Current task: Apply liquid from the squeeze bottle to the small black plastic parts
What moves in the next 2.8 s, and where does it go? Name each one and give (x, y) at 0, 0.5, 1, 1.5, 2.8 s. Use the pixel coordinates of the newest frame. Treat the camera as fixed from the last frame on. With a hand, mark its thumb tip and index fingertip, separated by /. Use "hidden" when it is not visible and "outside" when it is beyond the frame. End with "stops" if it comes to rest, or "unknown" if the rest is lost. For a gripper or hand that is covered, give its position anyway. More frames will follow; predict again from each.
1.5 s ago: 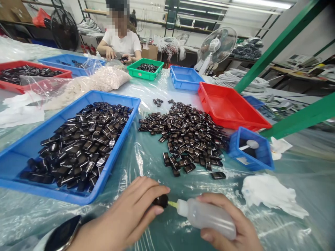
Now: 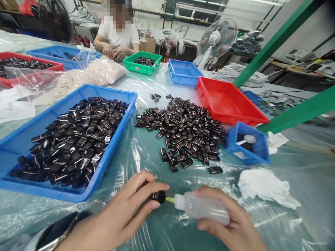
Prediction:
translucent squeeze bottle with yellow nozzle: (203, 208) (203, 179) (196, 176) (196, 176) (202, 176)
small black plastic part: (159, 197) (144, 169) (146, 171) (149, 180) (171, 159)
left hand: (153, 202)/(170, 191) (142, 170)/(152, 163) (145, 173)/(154, 167) (149, 183)/(160, 176) (165, 163)/(170, 164)
right hand: (192, 216)/(194, 198) (198, 183)/(197, 169) (165, 193)/(157, 177) (164, 182)/(161, 185) (193, 176)/(192, 168)

